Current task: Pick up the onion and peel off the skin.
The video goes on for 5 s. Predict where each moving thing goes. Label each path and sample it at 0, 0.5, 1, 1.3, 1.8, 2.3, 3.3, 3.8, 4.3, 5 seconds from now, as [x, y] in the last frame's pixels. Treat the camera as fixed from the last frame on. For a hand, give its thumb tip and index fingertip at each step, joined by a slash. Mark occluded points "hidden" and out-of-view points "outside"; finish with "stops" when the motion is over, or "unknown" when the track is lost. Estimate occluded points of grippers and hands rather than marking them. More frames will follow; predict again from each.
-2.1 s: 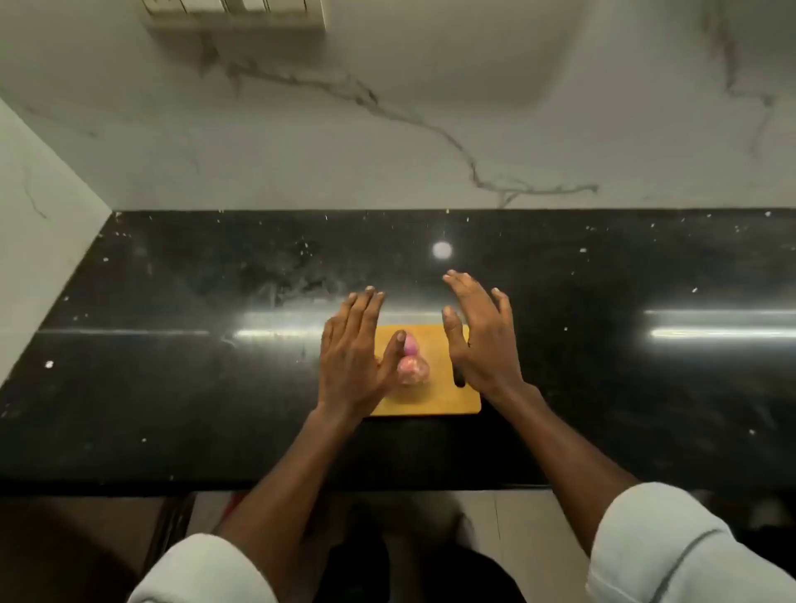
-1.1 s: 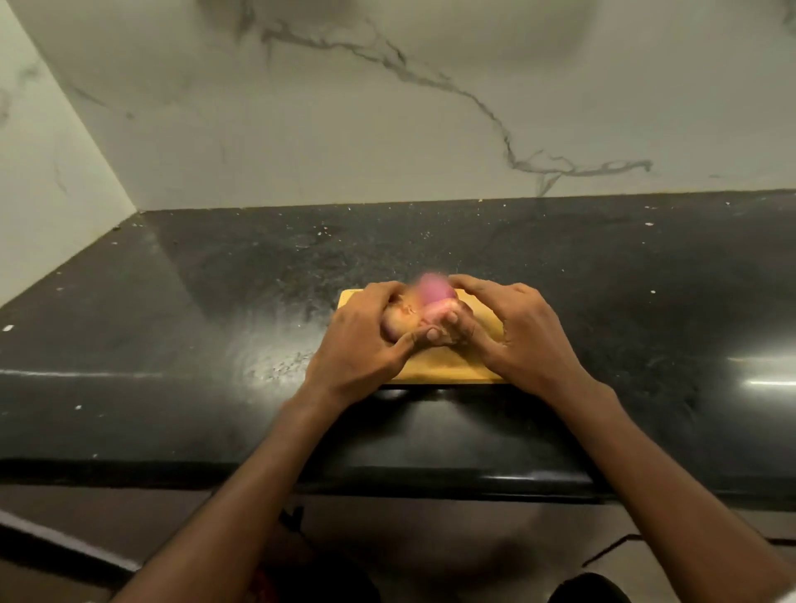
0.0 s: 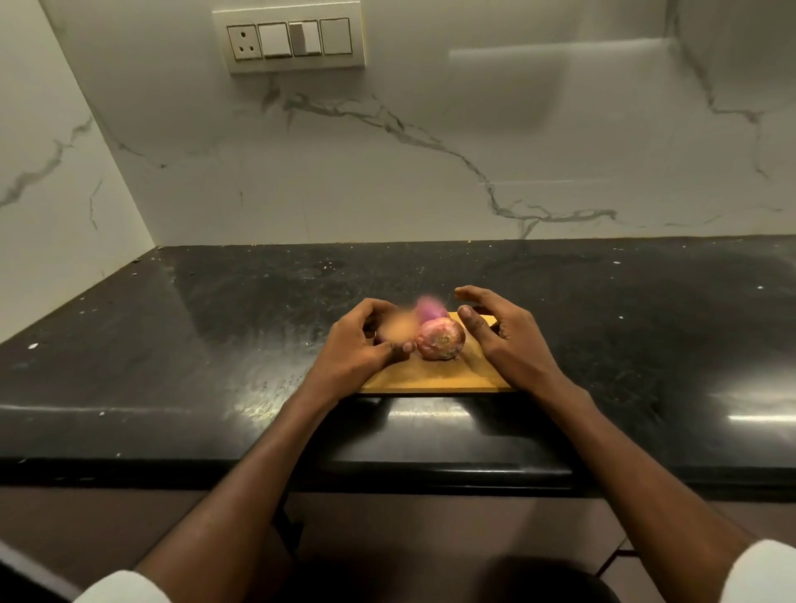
small onion with pale tan skin: [397, 327] [320, 286] [259, 302] [263, 301] [272, 311] [271, 314] [272, 313] [271, 311] [277, 311] [266, 303]
left hand: [410, 345]/[398, 312] [297, 280]/[323, 277] [256, 306]/[259, 282] [254, 300]/[260, 285] [270, 312]/[276, 291] [265, 309]/[278, 292] [272, 321]/[273, 299] [272, 321]/[271, 298] [275, 321]/[270, 297] [259, 305]/[267, 283]
right hand: [461, 310]/[458, 289] [397, 292]/[388, 271] [268, 287]/[263, 278] [273, 293]/[272, 284] [287, 299]/[278, 301] [284, 300]/[276, 304] [284, 305]/[275, 305] [279, 308]/[276, 302] [306, 289]/[291, 288] [290, 301]/[283, 294]

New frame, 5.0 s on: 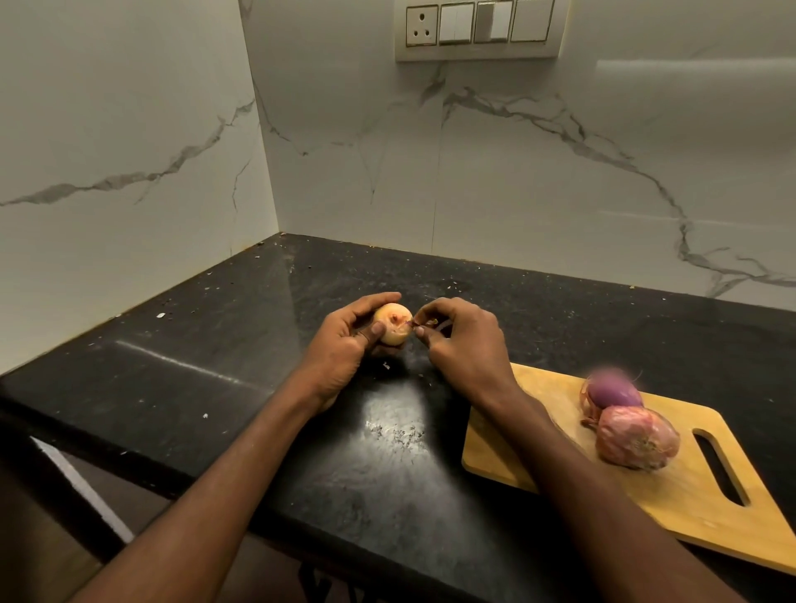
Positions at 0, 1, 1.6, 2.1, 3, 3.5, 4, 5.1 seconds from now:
left hand: [384, 325]/[397, 301] [388, 323]/[401, 307] [385, 317]/[403, 309] [388, 319]/[400, 311] [392, 327]/[393, 312] [394, 330]/[384, 309] [397, 337]/[395, 309] [388, 323]/[398, 297]
right hand: [421, 328]/[414, 318] [409, 320]/[410, 314] [395, 341]/[405, 318] [397, 336]/[405, 319] [410, 331]/[408, 316] [419, 326]/[409, 320] [410, 327]/[405, 318] [418, 318]/[415, 303]

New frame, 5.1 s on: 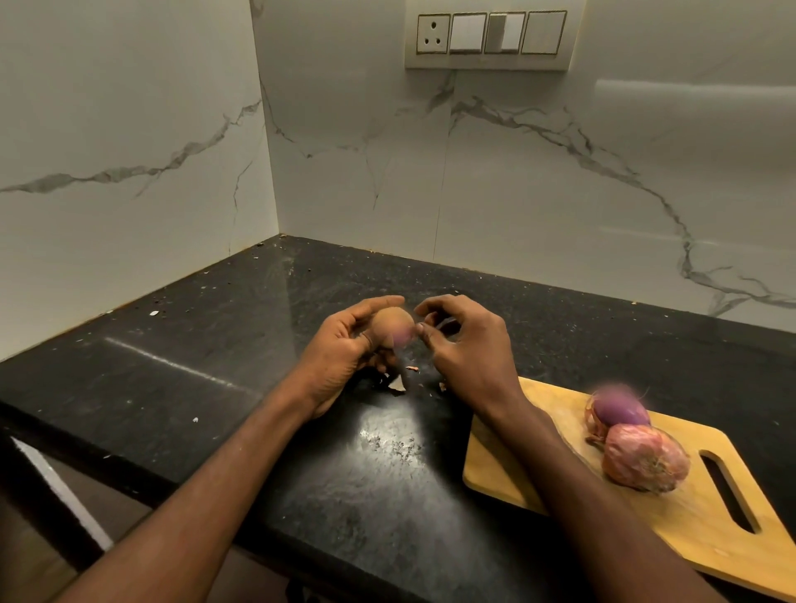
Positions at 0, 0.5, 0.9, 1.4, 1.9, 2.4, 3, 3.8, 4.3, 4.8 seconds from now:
small onion with pale tan skin: [392, 327] [397, 339] [399, 343] [400, 333] [403, 339] stops
left hand: [389, 329]/[401, 304] [401, 353]/[407, 320] [401, 352]/[411, 323] [393, 338]/[406, 312] [393, 338]/[411, 317] [385, 334]/[409, 318] [388, 338]/[412, 324] [386, 337]/[406, 321] [391, 341]/[407, 321] [394, 342]/[409, 322]
right hand: [420, 325]/[418, 310] [408, 342]/[416, 337] [408, 343]/[414, 339] [423, 321]/[418, 310] [423, 336]/[414, 330] [405, 350]/[403, 324] [409, 353]/[408, 337] [413, 347]/[413, 346] [413, 342]/[407, 329] [419, 342]/[413, 329]

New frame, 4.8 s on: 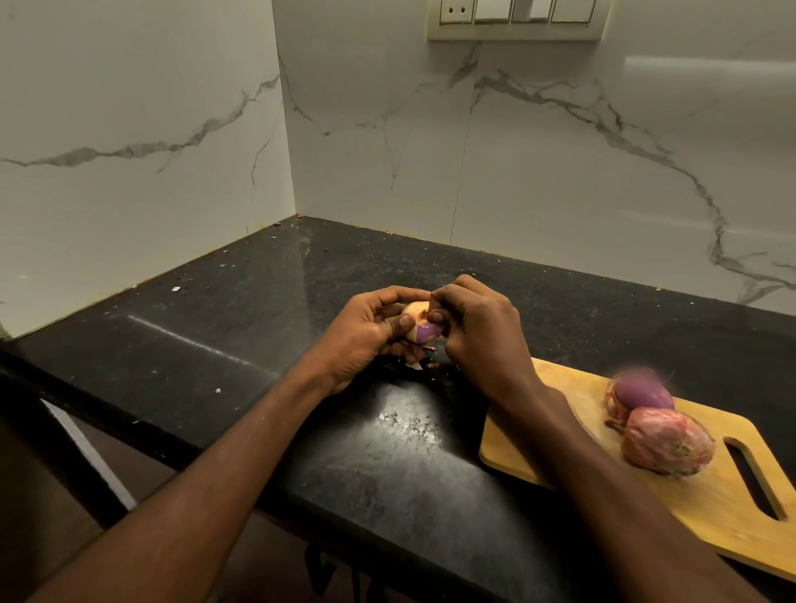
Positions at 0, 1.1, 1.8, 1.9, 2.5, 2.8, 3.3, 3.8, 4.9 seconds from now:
left hand: [412, 321]/[427, 301] [409, 316]/[417, 293] [409, 323]/[415, 308] [409, 323]/[415, 309] [409, 321]/[414, 304] [410, 325]/[417, 308] [409, 322]/[413, 303] [406, 317]/[410, 297] [401, 303]/[427, 313]
right hand: [437, 321]/[431, 308] [425, 320]/[427, 304] [428, 323]/[421, 304] [426, 324]/[419, 305] [428, 325]/[426, 305] [429, 330]/[423, 315] [452, 310]/[445, 311] [427, 328]/[423, 298] [414, 332]/[422, 318]

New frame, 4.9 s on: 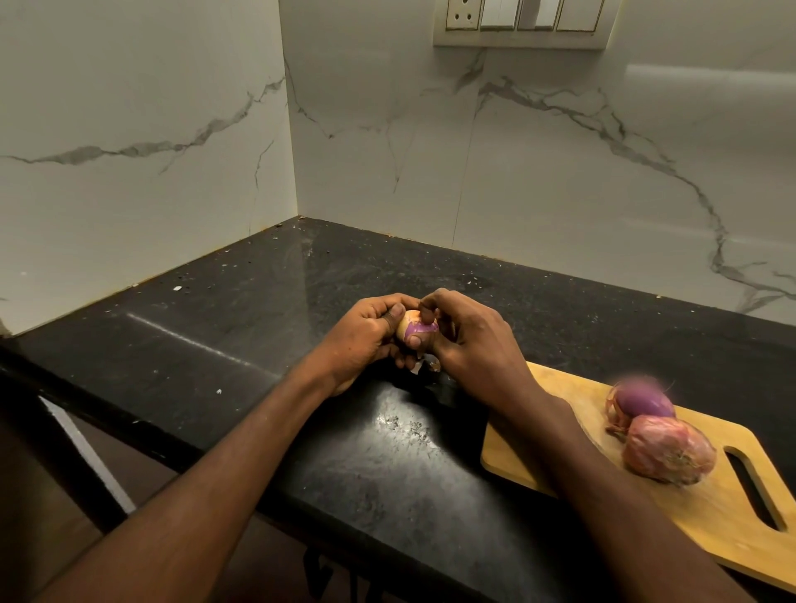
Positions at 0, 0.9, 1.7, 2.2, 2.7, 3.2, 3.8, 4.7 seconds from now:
left hand: [404, 307]/[429, 317] [402, 303]/[427, 313] [401, 308]/[425, 309] [405, 311]/[419, 298] [402, 305]/[424, 298] [405, 298]/[425, 323] [406, 297]/[421, 326] [390, 291]/[407, 317]
right hand: [416, 336]/[425, 322] [427, 325]/[437, 321] [434, 333]/[428, 327] [442, 322]/[429, 312] [427, 330]/[424, 299] [419, 337]/[415, 312] [417, 336]/[426, 333] [412, 336]/[415, 311]

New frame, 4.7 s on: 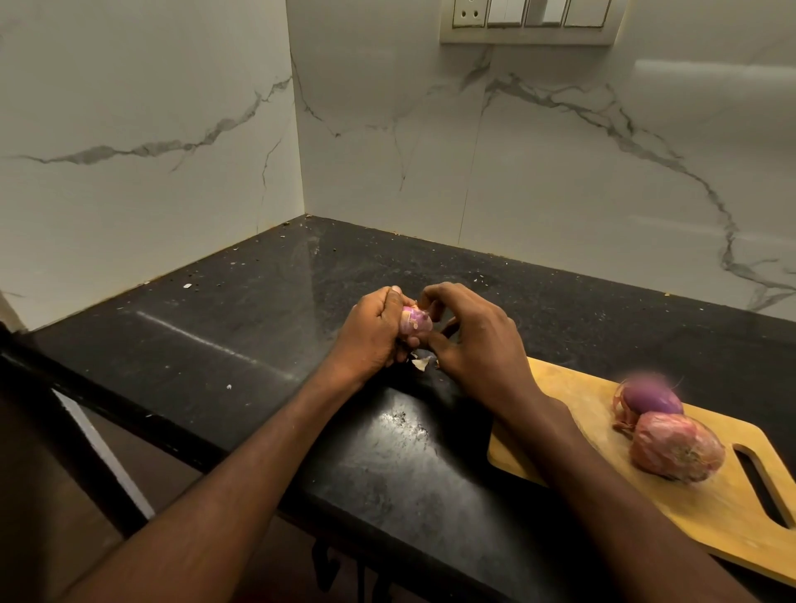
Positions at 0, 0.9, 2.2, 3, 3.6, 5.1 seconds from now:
left hand: [397, 288]/[414, 315] [397, 288]/[413, 315] [415, 285]/[410, 307] [403, 275]/[421, 328] [407, 280]/[423, 326] [418, 309]/[426, 287]
right hand: [419, 333]/[421, 308] [421, 329]/[419, 309] [435, 324]/[430, 303] [396, 341]/[430, 312] [409, 332]/[442, 330] [433, 309]/[436, 291]

